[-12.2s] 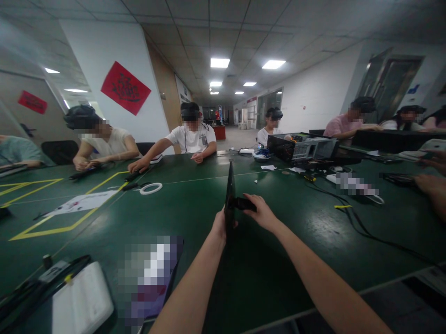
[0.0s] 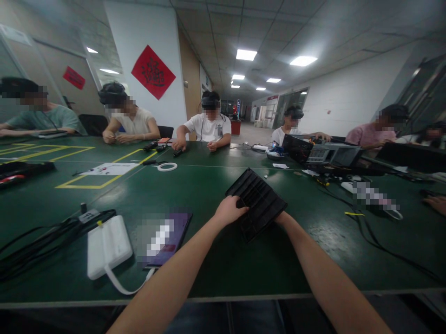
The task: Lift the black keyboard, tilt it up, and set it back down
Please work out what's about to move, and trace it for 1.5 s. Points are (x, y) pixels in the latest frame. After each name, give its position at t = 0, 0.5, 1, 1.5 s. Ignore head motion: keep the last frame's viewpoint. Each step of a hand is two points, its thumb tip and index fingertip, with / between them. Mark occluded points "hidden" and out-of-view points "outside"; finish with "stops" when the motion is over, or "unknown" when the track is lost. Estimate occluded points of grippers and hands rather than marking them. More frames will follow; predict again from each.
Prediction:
black ribbed plastic panel (keyboard-like): (256, 201) (220, 174) (186, 181) (154, 186)
small black plastic stand piece: hidden (276, 193) (302, 201) (301, 199)
left hand: (248, 209)/(242, 204) (216, 178)/(207, 184) unknown

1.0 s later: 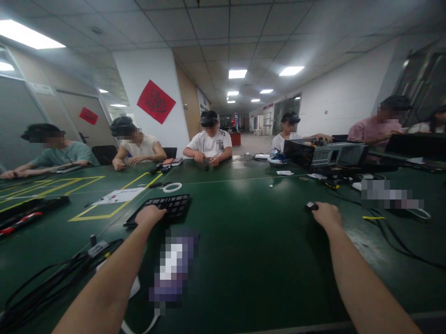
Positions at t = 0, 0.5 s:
black ribbed plastic panel (keyboard-like): (191, 200) (161, 209)

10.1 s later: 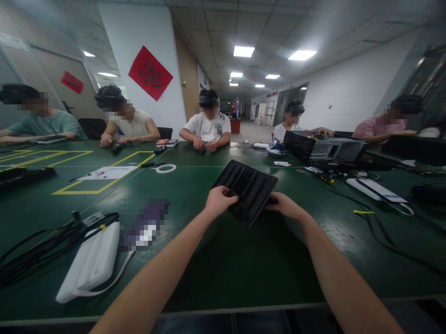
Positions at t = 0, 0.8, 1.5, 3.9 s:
black ribbed plastic panel (keyboard-like): (245, 191) (177, 180) (178, 180) (242, 182)
small black plastic stand piece: hidden (310, 199) (312, 200) (262, 195)
left hand: (237, 197)/(230, 195) (182, 181)/(174, 182) (241, 209)/(243, 209) (239, 186)/(236, 186)

